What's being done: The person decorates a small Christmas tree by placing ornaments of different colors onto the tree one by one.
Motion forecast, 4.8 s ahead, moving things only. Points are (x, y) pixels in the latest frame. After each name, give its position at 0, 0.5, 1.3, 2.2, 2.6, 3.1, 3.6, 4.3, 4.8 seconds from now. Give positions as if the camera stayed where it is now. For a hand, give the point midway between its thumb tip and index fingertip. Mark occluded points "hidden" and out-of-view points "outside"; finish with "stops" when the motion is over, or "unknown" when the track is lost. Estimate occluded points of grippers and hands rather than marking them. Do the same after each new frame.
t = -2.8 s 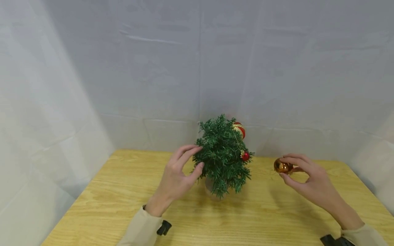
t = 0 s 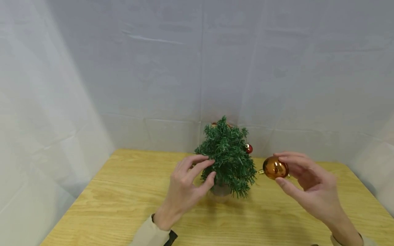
shiny copper ball ornament: (275, 167) (272, 169) (263, 173) (260, 176) (260, 182) (265, 190) (262, 192) (261, 190) (241, 201)
left hand: (208, 165) (209, 166) (224, 178) (229, 182) (225, 181) stops
right hand: (271, 170) (268, 171) (258, 173) (255, 175) (253, 181) (246, 189) (235, 188) (237, 184) (237, 181)

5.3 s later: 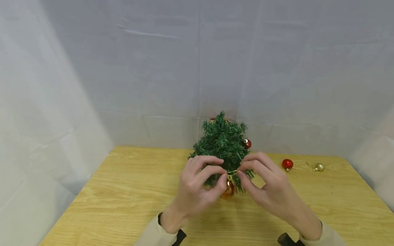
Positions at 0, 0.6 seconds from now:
shiny copper ball ornament: (228, 188) (224, 171)
left hand: (219, 172) (214, 154)
right hand: (232, 172) (226, 155)

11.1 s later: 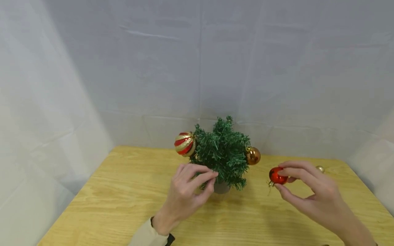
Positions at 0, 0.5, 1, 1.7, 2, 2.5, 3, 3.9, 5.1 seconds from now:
bright red ball ornament: (278, 176) (268, 175) (261, 176) (254, 177) (253, 177) (254, 178) (255, 181) (261, 193) (236, 197)
left hand: (210, 175) (212, 177) (221, 185) (233, 190) (233, 188) (231, 189) (228, 187) (224, 185) (223, 184)
right hand: (272, 181) (262, 182) (253, 180) (244, 177) (243, 178) (243, 178) (240, 181) (235, 191) (234, 189)

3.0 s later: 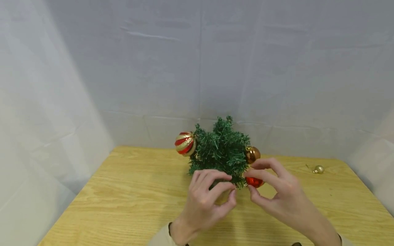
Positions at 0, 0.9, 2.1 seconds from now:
bright red ball ornament: (254, 180) (261, 192) (236, 196)
right hand: (240, 180) (235, 190) (234, 188)

